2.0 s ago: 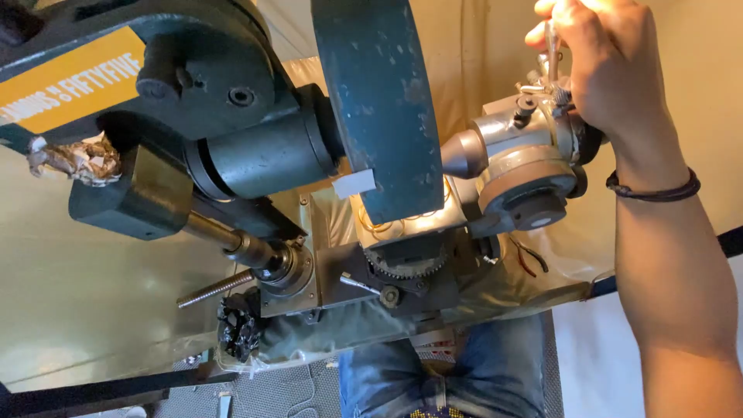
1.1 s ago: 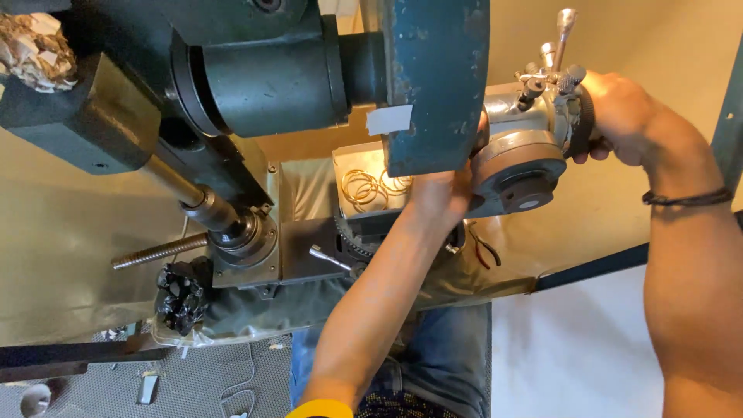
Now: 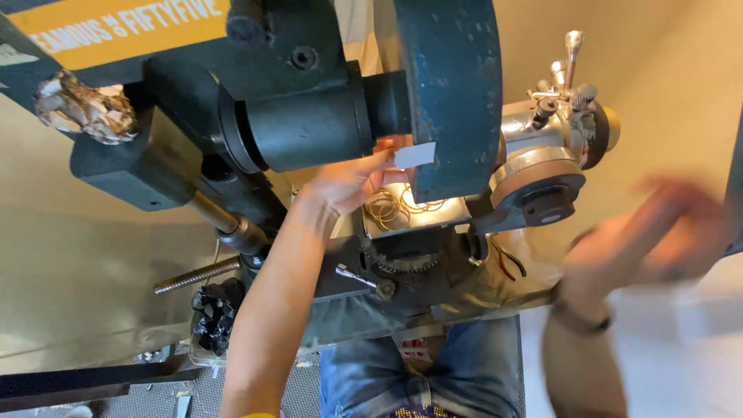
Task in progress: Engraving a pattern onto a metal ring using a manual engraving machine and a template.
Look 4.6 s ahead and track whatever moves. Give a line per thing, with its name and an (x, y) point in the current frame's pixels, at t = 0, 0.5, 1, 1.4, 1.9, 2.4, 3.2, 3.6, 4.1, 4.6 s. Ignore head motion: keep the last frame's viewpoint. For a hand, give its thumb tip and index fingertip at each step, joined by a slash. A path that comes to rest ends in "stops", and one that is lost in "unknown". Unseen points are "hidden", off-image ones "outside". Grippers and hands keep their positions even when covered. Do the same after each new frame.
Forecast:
gold hoop ring: hidden hidden hidden (343, 281) (362, 313) (366, 323) (366, 333) (369, 333) (369, 338) (368, 339)
left hand: (390, 146)/(413, 144) (393, 159)/(409, 154) (393, 162)/(409, 160) (329, 293)/(329, 285) (357, 334)/(355, 326) (367, 344)/(368, 338) (357, 352)/(359, 349) (358, 353)/(360, 352) stops
right hand: (653, 191)/(645, 187) (410, 176)/(423, 198) (402, 185)/(407, 205) (357, 275)/(364, 275) (366, 299)/(373, 296) (370, 311)/(374, 305) (369, 355)/(369, 347) (374, 354)/(376, 348) (376, 356)/(374, 351) (375, 357)/(372, 353)

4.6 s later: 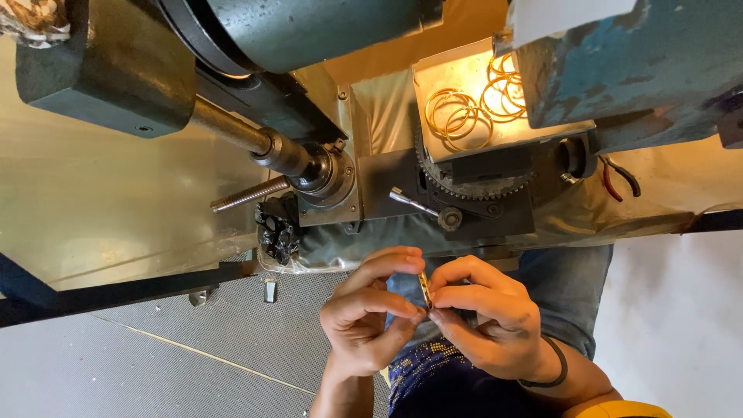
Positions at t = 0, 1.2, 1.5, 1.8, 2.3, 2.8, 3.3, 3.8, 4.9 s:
gold hoop ring: (425, 290) (419, 289) (418, 288) (418, 288) (417, 282) (383, 268) (377, 234) stops
left hand: (415, 308)/(414, 314) (421, 298)/(402, 287) (421, 300)/(403, 289) (424, 304)/(403, 289) (424, 308)/(404, 279) (392, 285)/(372, 260) (388, 238)/(383, 231) (371, 260)/(364, 252) (465, 284)/(470, 279)
right hand: (433, 307)/(431, 306) (430, 309)/(431, 302) (431, 305)/(431, 301) (431, 305)/(429, 301) (433, 300)/(429, 297) (432, 292)/(430, 277) (471, 140)/(485, 155) (453, 126)/(461, 143) (547, 269)/(540, 262)

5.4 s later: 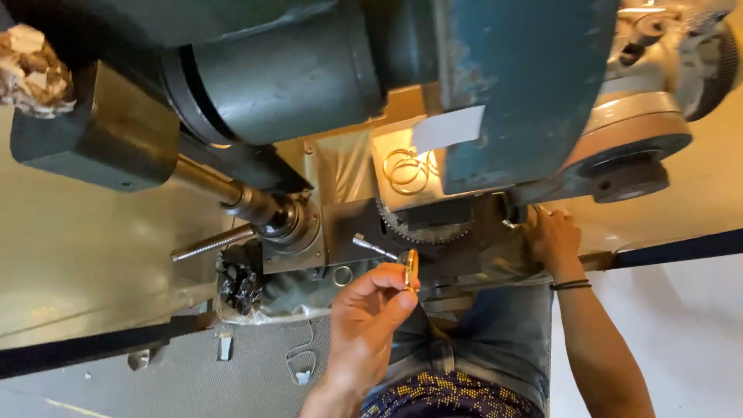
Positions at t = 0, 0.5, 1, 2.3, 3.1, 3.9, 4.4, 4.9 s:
gold hoop ring: (411, 271) (410, 274) (431, 291) (429, 293) (420, 288) (433, 293) (424, 292) (415, 316)
pliers with red and black handles: (571, 228) (601, 241) (506, 332) (450, 314) (459, 315) (447, 360) (444, 352) (467, 317)
left hand: (413, 297)/(408, 285) (418, 304)/(409, 292) (441, 319)/(433, 308) (433, 315)/(428, 316) (423, 309)/(422, 309) (429, 316)/(438, 306) (416, 311)/(429, 303) (410, 301)/(422, 293)
right hand: (526, 222)/(539, 212) (575, 238)/(578, 239) (450, 316)/(466, 316) (443, 312)/(447, 278) (455, 308)/(455, 279) (447, 319)/(442, 305) (434, 317)/(435, 301) (438, 309)/(439, 305)

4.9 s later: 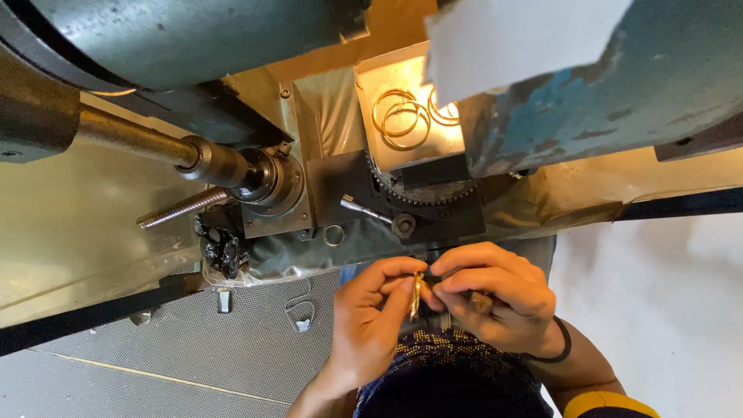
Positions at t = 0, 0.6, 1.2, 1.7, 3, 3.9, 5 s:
gold hoop ring: (416, 296) (419, 299) (411, 320) (421, 329) (429, 324) (447, 267) (461, 267)
pliers with red and black handles: (479, 304) (463, 320) (453, 301) (444, 296) (489, 308) (598, 178) (598, 178)
left hand: (410, 280)/(424, 270) (425, 284)/(430, 291) (401, 297)/(416, 292) (409, 307)/(419, 296) (435, 304)/(441, 307) (436, 251)/(439, 232) (450, 285)/(444, 242)
right hand: (443, 291)/(444, 286) (428, 300)/(439, 299) (456, 274)/(452, 255) (452, 277)/(445, 253) (454, 318)/(444, 290) (519, 259)/(508, 238) (462, 297)/(466, 285)

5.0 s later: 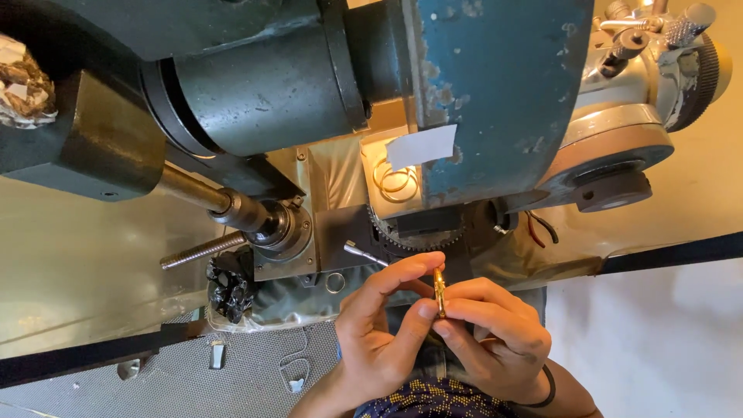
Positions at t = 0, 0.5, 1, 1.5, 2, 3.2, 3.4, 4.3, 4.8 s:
gold hoop ring: (439, 293) (437, 289) (437, 290) (440, 296) (439, 300) (407, 223) hidden hidden hidden
left hand: (428, 304)/(423, 269) (436, 307)/(435, 261) (440, 311)/(431, 263) (448, 323)/(438, 313) (452, 332)/(441, 318) (420, 254)/(410, 253) (398, 175)/(391, 118) (406, 173)/(404, 175) (407, 151)/(405, 154)
right hand: (442, 321)/(445, 311) (436, 318)/(440, 312) (440, 316)/(441, 310) (448, 271)/(443, 268) (445, 276)/(438, 271) (520, 255)/(519, 245) (493, 156)/(497, 136) (511, 116)/(494, 150) (533, 112)/(500, 148)

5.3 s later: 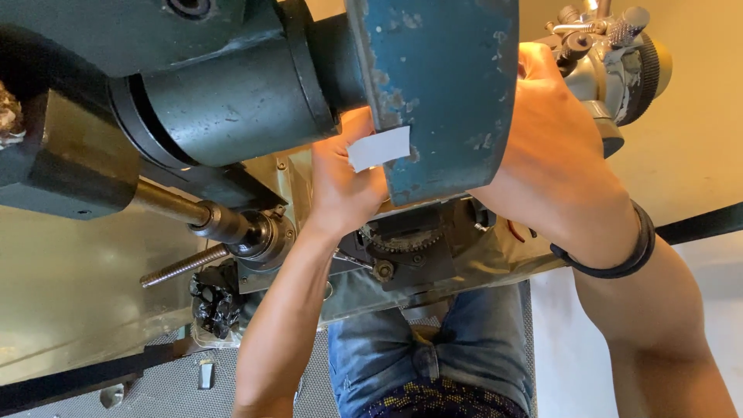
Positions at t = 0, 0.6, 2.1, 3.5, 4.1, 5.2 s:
left hand: (377, 154)/(395, 138) (378, 153)/(392, 153) (417, 162)/(411, 129) (383, 147)/(396, 127) (388, 157)/(386, 150) (376, 147)/(385, 140)
right hand: (487, 114)/(474, 149) (492, 120)/(477, 152) (484, 107)/(479, 133) (451, 141)/(456, 123) (449, 123)/(464, 137) (457, 120)/(469, 139)

